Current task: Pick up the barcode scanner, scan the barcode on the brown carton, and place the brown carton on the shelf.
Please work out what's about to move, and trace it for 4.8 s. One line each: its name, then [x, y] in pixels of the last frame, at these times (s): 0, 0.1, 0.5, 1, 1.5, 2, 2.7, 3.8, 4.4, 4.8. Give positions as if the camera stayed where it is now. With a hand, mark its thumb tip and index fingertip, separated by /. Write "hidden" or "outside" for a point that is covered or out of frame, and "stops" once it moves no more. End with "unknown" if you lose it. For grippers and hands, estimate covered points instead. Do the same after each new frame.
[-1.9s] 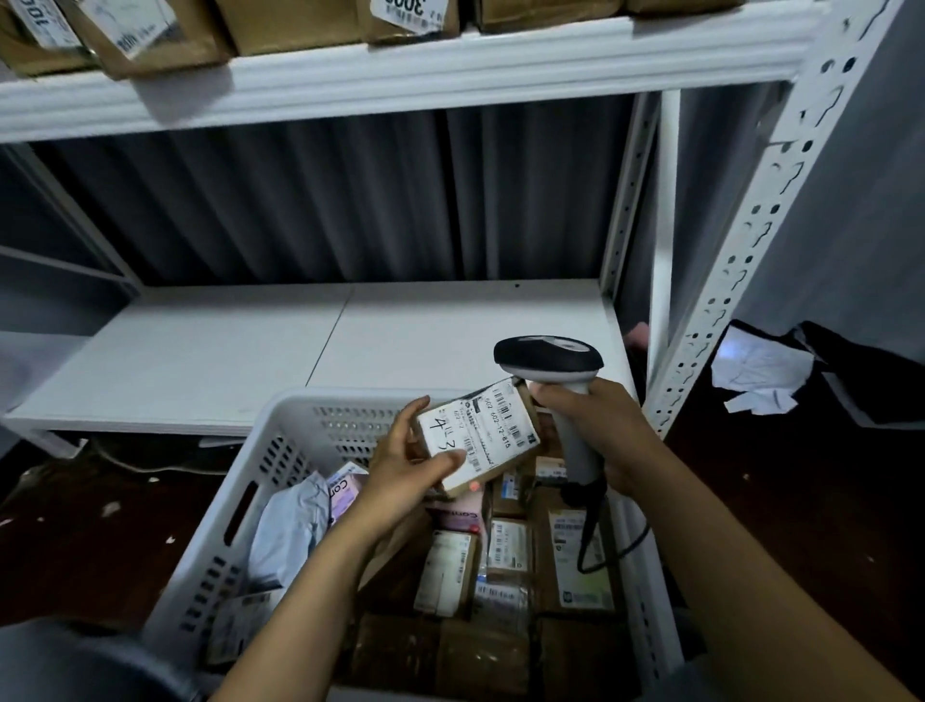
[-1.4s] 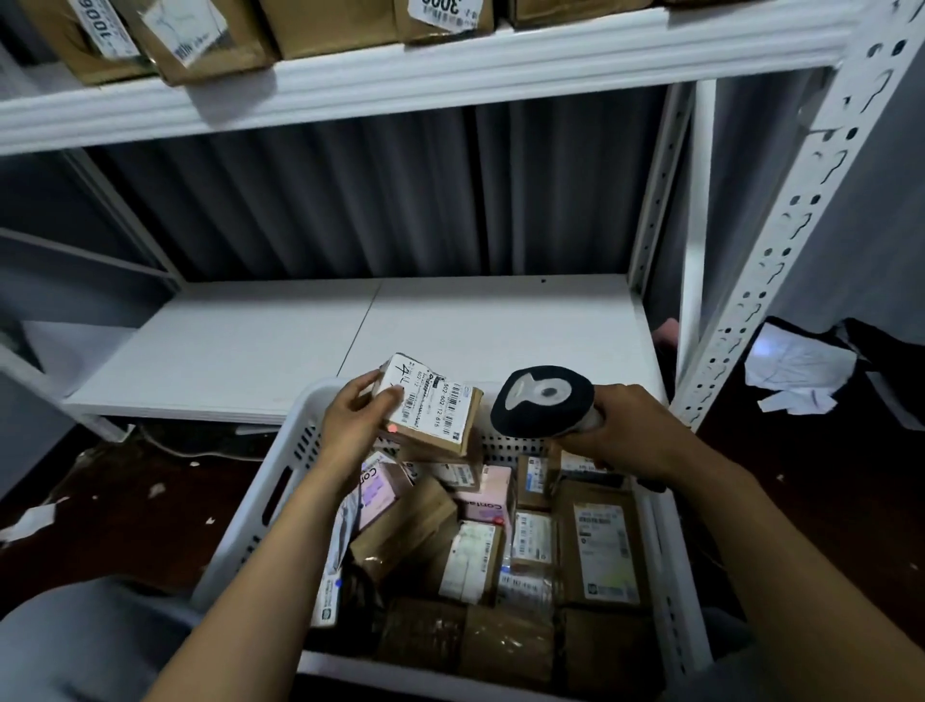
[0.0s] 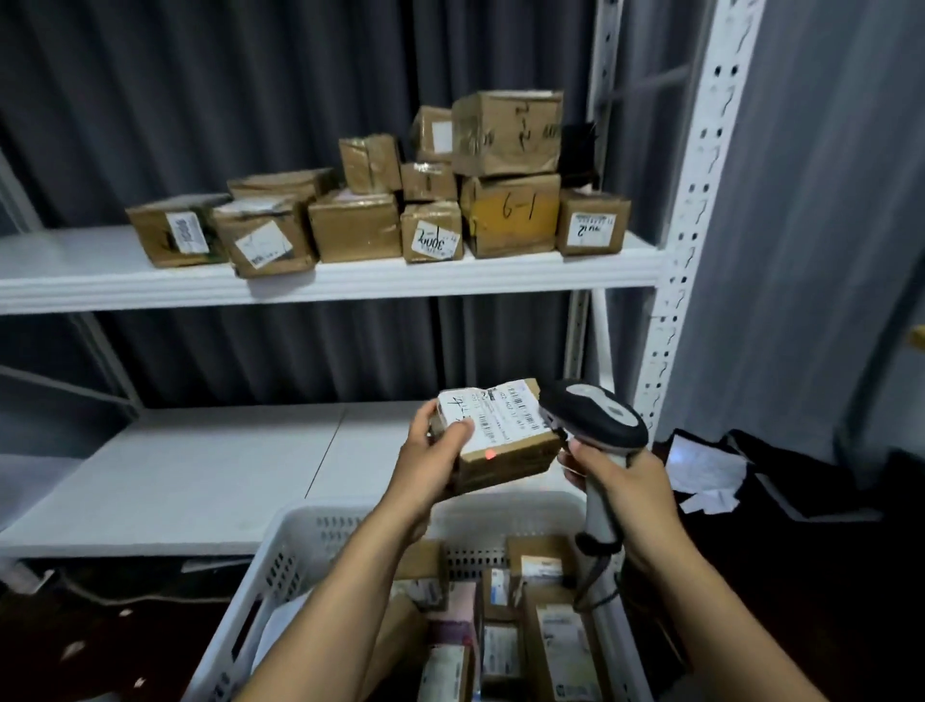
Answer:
black and grey barcode scanner: [596, 452] [619, 423] [658, 315] [749, 190] [707, 145] [726, 157] [707, 199] [545, 536] [467, 557] [471, 535]
small brown carton marked 4-3-2: [496, 433] [514, 415] [568, 326] [651, 188] [624, 144] [623, 151] [604, 153] hidden hidden hidden
brown carton with purple HONOR print: [397, 638] [397, 638] [397, 638] [397, 638] [397, 638] [397, 638] [397, 638] [397, 638] [394, 641] [405, 602]
left hand: [465, 421]/[449, 398] [488, 404]/[470, 386] [582, 383]/[551, 271] [658, 221]/[631, 150] [636, 161]/[596, 112] [626, 166]/[646, 108] [610, 210]/[623, 143] [449, 621]/[439, 572] [386, 688]/[367, 626] [390, 638]/[364, 589]
right hand: [569, 444]/[569, 439] [589, 411]/[592, 408] [622, 302]/[631, 294] [714, 168]/[715, 179] [681, 130]/[680, 140] [700, 140]/[701, 157] [679, 194]/[686, 200] [528, 543]/[537, 550] [451, 571]/[457, 573] [450, 542]/[457, 544]

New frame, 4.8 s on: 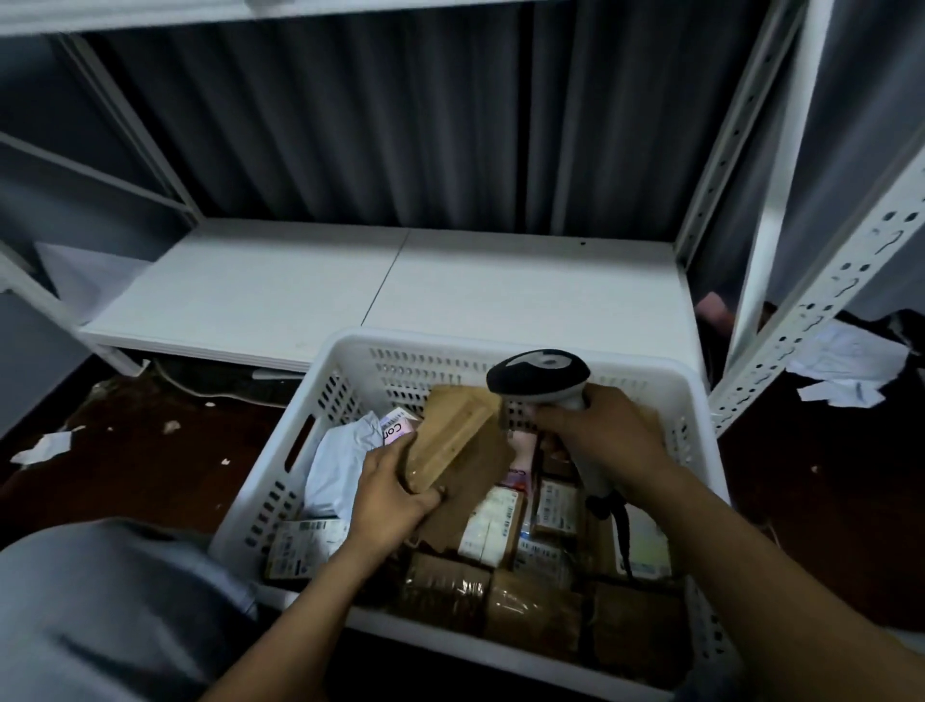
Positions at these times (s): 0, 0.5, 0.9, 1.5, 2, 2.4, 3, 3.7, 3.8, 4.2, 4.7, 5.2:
black and grey barcode scanner: [556, 402] [613, 370] [593, 376] [579, 379] [590, 384] [594, 377] [655, 366] outside outside hidden outside outside
brown carton with purple HONOR print: [460, 460] [494, 395] [482, 431] [444, 412] [411, 406] [421, 403] [486, 310] hidden hidden hidden outside outside
left hand: [441, 488]/[415, 433] [437, 411]/[448, 394] [482, 395]/[474, 386] [427, 407]/[379, 376] [398, 402]/[355, 366] [408, 400]/[364, 355] [421, 279]/[409, 276] unknown
right hand: [527, 407]/[535, 410] [588, 346]/[569, 354] [569, 354]/[551, 370] [554, 389]/[565, 402] [566, 391]/[580, 409] [568, 380]/[583, 399] [613, 363]/[612, 386] outside unknown

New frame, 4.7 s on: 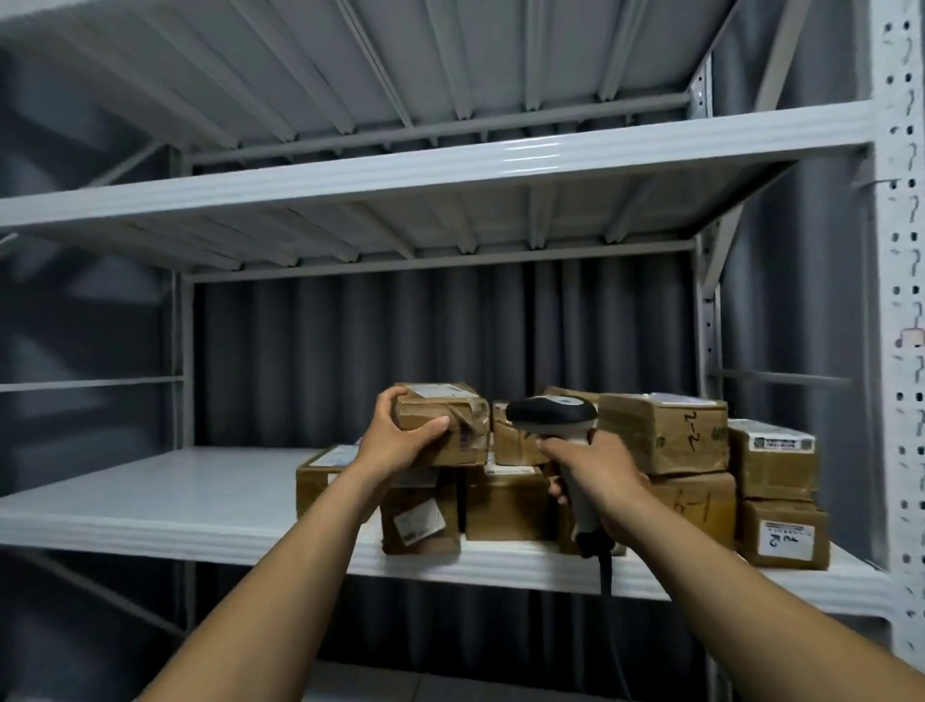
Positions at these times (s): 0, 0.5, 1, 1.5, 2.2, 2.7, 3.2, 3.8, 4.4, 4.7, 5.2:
black and grey barcode scanner: [564, 449] [557, 446] [563, 454] [563, 454] [632, 665] outside outside outside outside outside outside
left hand: [446, 415]/[410, 384] [432, 422]/[404, 392] [472, 454]/[461, 423] [493, 446]/[472, 413] [517, 638]/[497, 574] outside outside outside outside outside outside
right hand: [534, 437]/[545, 450] [536, 439]/[540, 454] [542, 449]/[549, 458] [542, 448]/[549, 459] [606, 675]/[622, 687] outside outside outside outside outside outside

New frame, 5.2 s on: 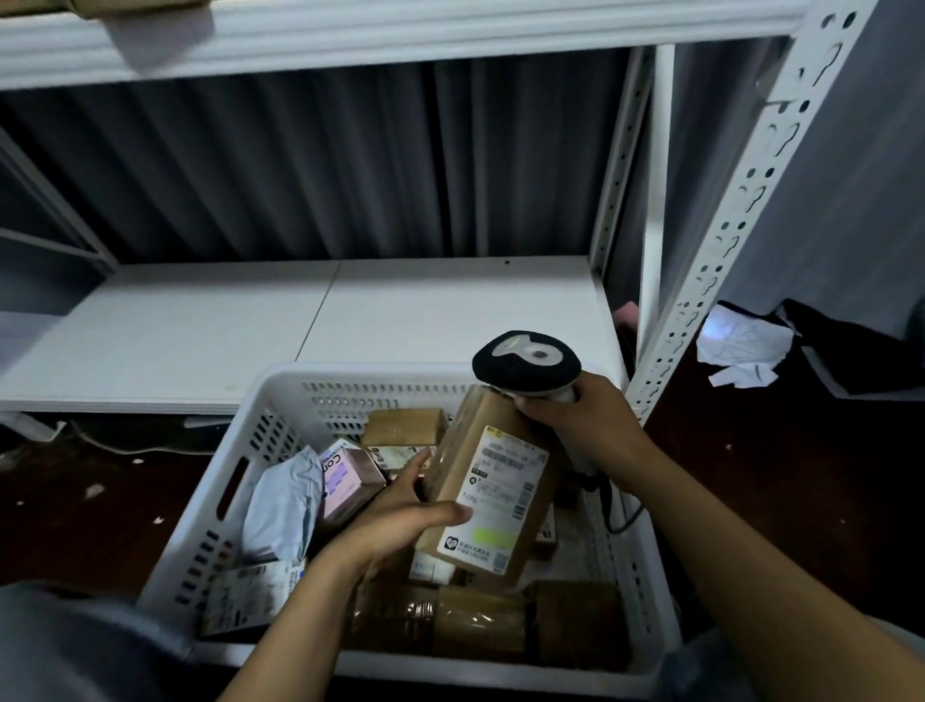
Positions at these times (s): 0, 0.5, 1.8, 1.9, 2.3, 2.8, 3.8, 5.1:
black and grey barcode scanner: [541, 385] [549, 398] [497, 299] [475, 229] outside outside outside [515, 198]
brown carton with green-highlighted label and 3004 sticker: [488, 486] [398, 425] [377, 303] [354, 248] outside outside outside outside
left hand: [468, 510]/[436, 443] [409, 461]/[353, 419] [304, 330]/[342, 326] [275, 275]/[316, 275] outside outside outside [341, 232]/[318, 160]
right hand: [516, 395]/[524, 382] [525, 402]/[539, 421] [452, 311]/[460, 291] [427, 236]/[440, 204] outside unknown

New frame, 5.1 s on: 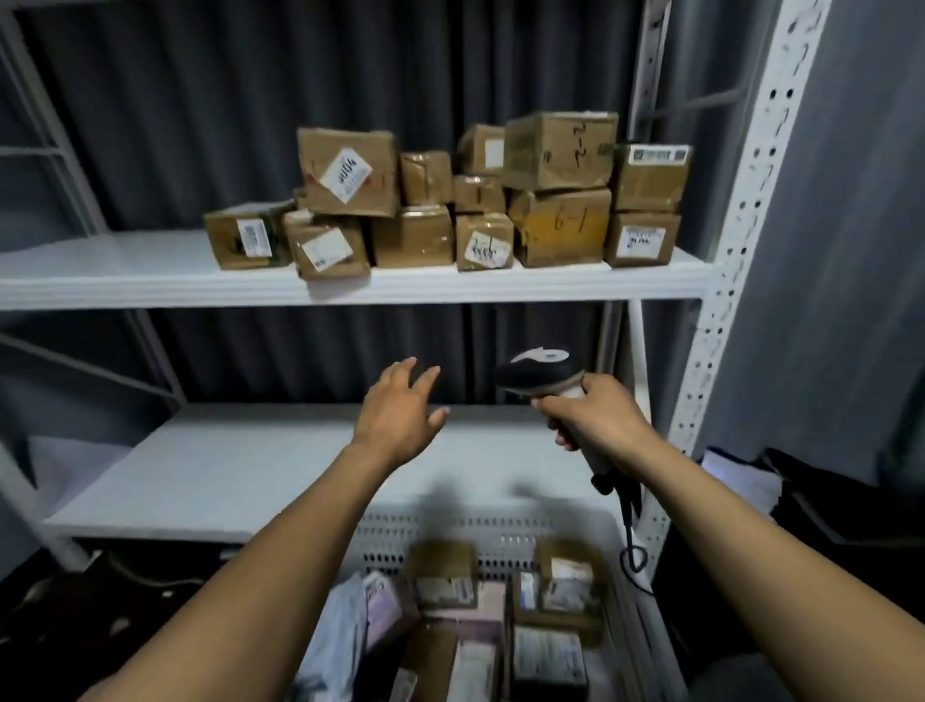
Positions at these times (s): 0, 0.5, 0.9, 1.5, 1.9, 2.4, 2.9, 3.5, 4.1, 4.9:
black and grey barcode scanner: [559, 395] [630, 507] [641, 512] [640, 502] [620, 489] [582, 488] [567, 492] [564, 483] [490, 395] [365, 248]
brown carton with white printed logo: [568, 576] [568, 576] [577, 566] [570, 581] [544, 541] [503, 513] [433, 488] [437, 480] [391, 403] [264, 288]
left hand: [445, 403]/[432, 360] [524, 548]/[516, 509] [566, 573]/[553, 539] [565, 594]/[537, 545] [501, 520]/[484, 508] [489, 537]/[451, 496] [412, 509]/[387, 473] [416, 497]/[390, 473] [371, 404]/[349, 387] [281, 328]/[217, 251]
right hand: [535, 403]/[544, 406] [618, 521]/[628, 525] [630, 523]/[645, 532] [633, 512]/[641, 520] [600, 493]/[607, 498] [564, 494]/[567, 499] [553, 503]/[565, 511] [550, 494]/[563, 503] [467, 397]/[474, 401] [333, 253]/[334, 256]

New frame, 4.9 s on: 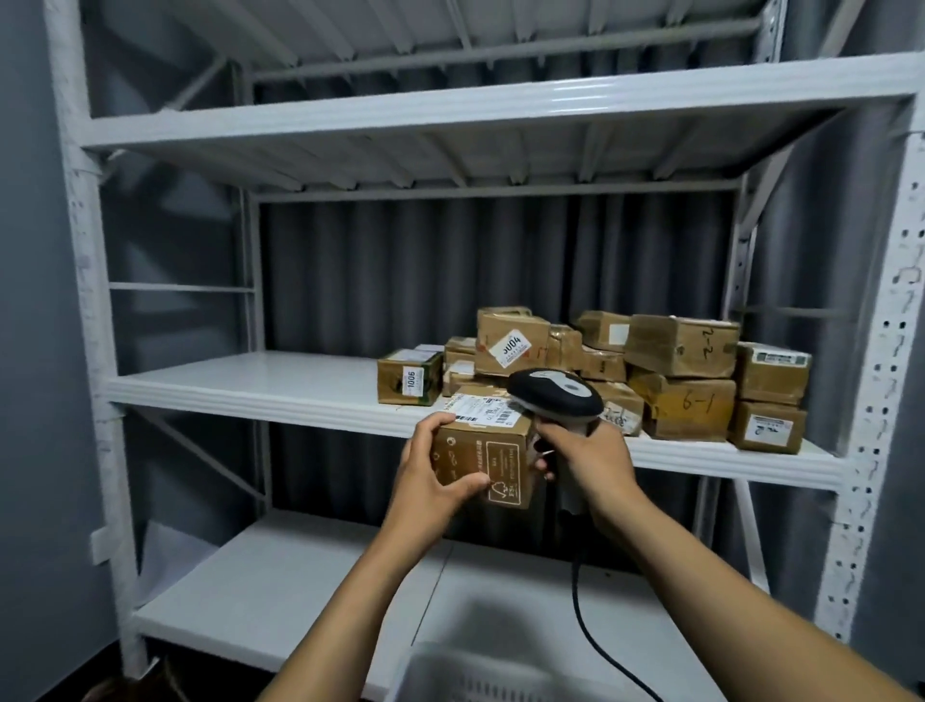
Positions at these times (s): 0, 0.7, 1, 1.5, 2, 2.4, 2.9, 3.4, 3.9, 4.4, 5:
black and grey barcode scanner: [562, 424] [553, 328] [560, 323] [563, 328] [558, 333] [568, 332] [618, 455] outside outside outside [677, 701]
brown carton with white printed logo: [487, 447] [436, 325] [456, 325] [454, 326] [456, 326] [456, 327] [456, 327] hidden hidden hidden hidden
left hand: [485, 479]/[459, 416] [438, 336]/[413, 299] [454, 330]/[435, 298] [448, 341]/[425, 308] [457, 345]/[452, 325] [455, 342]/[449, 320] [493, 453]/[477, 431] outside outside outside [581, 694]/[540, 686]
right hand: [537, 425]/[534, 426] [535, 325]/[538, 331] [543, 322]/[546, 328] [546, 326]/[551, 335] [542, 333]/[547, 338] [553, 333]/[559, 339] [603, 461]/[610, 466] outside outside outside outside

